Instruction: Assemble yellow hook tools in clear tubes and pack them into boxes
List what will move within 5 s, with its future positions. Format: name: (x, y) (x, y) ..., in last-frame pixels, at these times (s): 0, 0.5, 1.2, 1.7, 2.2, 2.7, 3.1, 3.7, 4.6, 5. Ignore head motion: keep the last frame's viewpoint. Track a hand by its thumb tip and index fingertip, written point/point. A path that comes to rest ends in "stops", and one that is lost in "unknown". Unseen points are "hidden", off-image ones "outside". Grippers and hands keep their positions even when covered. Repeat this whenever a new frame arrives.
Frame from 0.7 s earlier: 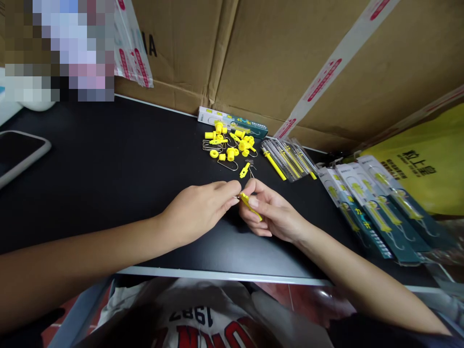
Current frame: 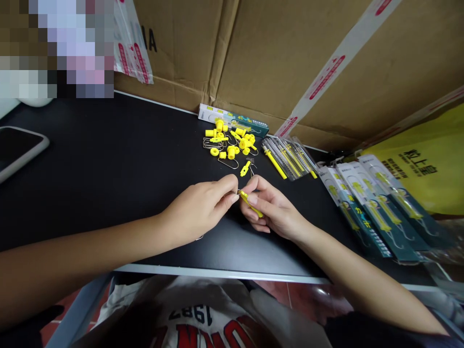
left hand: (235, 197)/(232, 203) (236, 195)/(233, 203) (234, 194)/(235, 201) (240, 200)/(241, 205) (240, 202)/(239, 206) (240, 201)/(239, 205) (238, 201)/(237, 207) (239, 201)/(238, 208) (245, 193)/(240, 204) (243, 195)/(236, 210)
right hand: (248, 196)/(250, 196) (245, 198)/(247, 197) (244, 202)/(241, 215) (253, 191)/(262, 214) (246, 195)/(257, 217) (245, 193)/(256, 217) (247, 191)/(253, 217) (247, 192)/(252, 218) (247, 202)/(246, 217) (242, 207)/(248, 213)

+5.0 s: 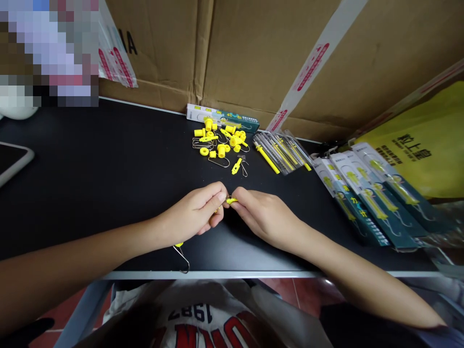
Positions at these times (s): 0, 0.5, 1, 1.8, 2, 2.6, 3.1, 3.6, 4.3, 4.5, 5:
yellow scale rod with spring and hook: (190, 234) (191, 232) (201, 220) (198, 226) (198, 222) (206, 209) (204, 191) (203, 195) (200, 193) stops
flat yellow threaded stem: (233, 201) (234, 203) (240, 204) (240, 202) (237, 201) (246, 176) (243, 188) (239, 189) (234, 186) (234, 185) (234, 182)
left hand: (230, 195)/(225, 210) (230, 194)/(222, 213) (229, 191)/(219, 210) (227, 198)/(218, 221) (224, 198)/(213, 218) (227, 188)/(234, 196) (219, 195)/(229, 176) (224, 194)/(224, 196) (219, 191)/(218, 194) stops
right hand: (232, 206)/(238, 212) (234, 207)/(241, 214) (237, 208)/(229, 201) (237, 206)/(228, 202) (240, 205)/(229, 199) (252, 175)/(242, 174) (240, 191)/(236, 191) (238, 196)/(234, 195) (276, 161)/(282, 161) (278, 160)/(283, 161) (281, 143)/(272, 140)

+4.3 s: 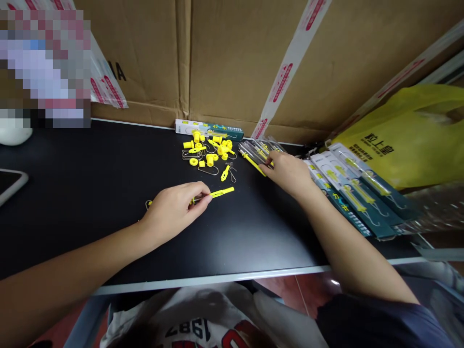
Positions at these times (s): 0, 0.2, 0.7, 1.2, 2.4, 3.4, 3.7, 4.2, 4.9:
yellow scale rod with spring and hook: (191, 202) (190, 202) (190, 200) (189, 199) (198, 222) (235, 184) (237, 186) (239, 190) (244, 192)
flat yellow threaded stem: (222, 192) (222, 192) (222, 189) (221, 185) (247, 221) (294, 163) (297, 163) (300, 165) (304, 166)
clear plastic tube: hidden hidden (255, 136) (267, 151) (276, 225) (317, 158) (314, 159) (300, 166) (278, 178)
left hand: (208, 198)/(208, 201) (208, 198)/(208, 201) (208, 196)/(208, 198) (207, 194)/(207, 196) (206, 196)/(216, 178) (213, 199)/(211, 193) (216, 201)/(210, 200) (219, 204)/(212, 203) (221, 208)/(213, 207)
right hand: (262, 166)/(267, 166) (263, 165)/(269, 166) (259, 151)/(252, 149) (253, 166)/(254, 159) (219, 228)/(211, 216) (260, 173)/(265, 163) (260, 179)/(265, 169) (255, 187)/(253, 179) (239, 206)/(236, 191)

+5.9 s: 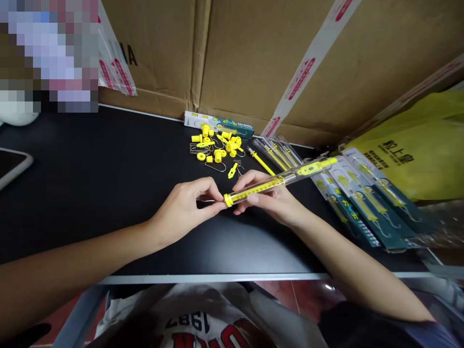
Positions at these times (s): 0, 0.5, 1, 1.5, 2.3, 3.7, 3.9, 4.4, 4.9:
yellow scale rod with spring and hook: (251, 192) (251, 197) (249, 191) (249, 194) (228, 174) (212, 163) (212, 163) (215, 168) (211, 165)
flat yellow threaded stem: (317, 167) (308, 172) (301, 169) (295, 170) (289, 165) (257, 165) (256, 165) (259, 171) (260, 170)
clear plastic tube: (283, 180) (280, 184) (273, 180) (270, 183) (253, 170) (231, 163) (230, 163) (233, 169) (231, 167)
left hand: (226, 206)/(221, 206) (224, 211)/(219, 215) (227, 205)/(221, 202) (228, 206)/(221, 209) (213, 176)/(212, 186) (199, 162)/(198, 165) (199, 162)/(198, 165) (201, 166)/(199, 169) (198, 161)/(197, 168)
right hand: (246, 199)/(237, 191) (243, 199)/(237, 196) (242, 189)/(233, 190) (242, 190)/(235, 194) (241, 197)/(239, 178) (270, 169)/(278, 166) (268, 171)/(277, 168) (268, 175)/(272, 170) (270, 177)/(276, 172)

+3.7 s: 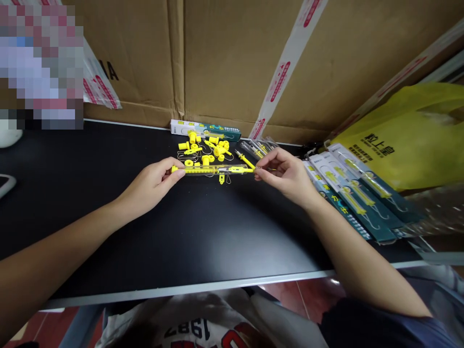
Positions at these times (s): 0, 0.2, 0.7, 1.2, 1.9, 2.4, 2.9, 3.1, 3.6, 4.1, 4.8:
yellow scale rod with spring and hook: (198, 171) (197, 171) (200, 176) (196, 173) (194, 172) (195, 174) (193, 169) (193, 170) (184, 154) stops
flat yellow threaded stem: (241, 170) (240, 170) (244, 175) (244, 175) (239, 173) (238, 176) (235, 168) (236, 169) (225, 139) (227, 144) (226, 143)
clear plastic tube: (216, 169) (215, 170) (218, 176) (215, 174) (213, 173) (213, 175) (210, 168) (211, 168) (199, 147) stops
left hand: (184, 171)/(184, 173) (184, 171)/(185, 173) (187, 175)/(187, 178) (183, 170)/(184, 177) (180, 169)/(180, 178) (186, 174)/(183, 181) (182, 169)/(181, 176) (183, 170)/(182, 176) (171, 157)/(174, 166) stops
right hand: (254, 172)/(262, 169) (253, 175)/(261, 171) (252, 179)/(257, 174) (252, 182)/(259, 176) (251, 175)/(255, 173) (248, 177)/(250, 175) (251, 170)/(249, 165) (250, 171)/(248, 167) (239, 168)/(235, 163) (205, 164)/(206, 159) (219, 161)/(220, 157)

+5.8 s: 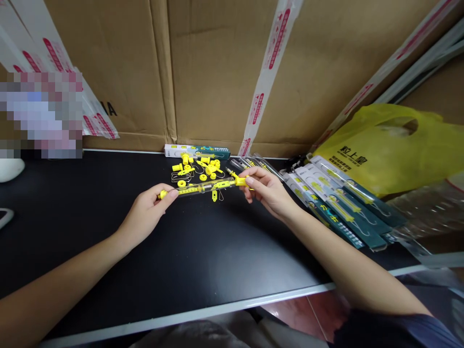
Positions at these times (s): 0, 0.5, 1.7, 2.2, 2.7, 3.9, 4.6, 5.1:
right hand: (245, 179)/(242, 178) (244, 181)/(239, 178) (245, 180)/(245, 185) (246, 179)/(245, 190) (242, 191)/(245, 180) (244, 182)/(244, 200) (241, 187)/(244, 195) (243, 186)/(243, 187)

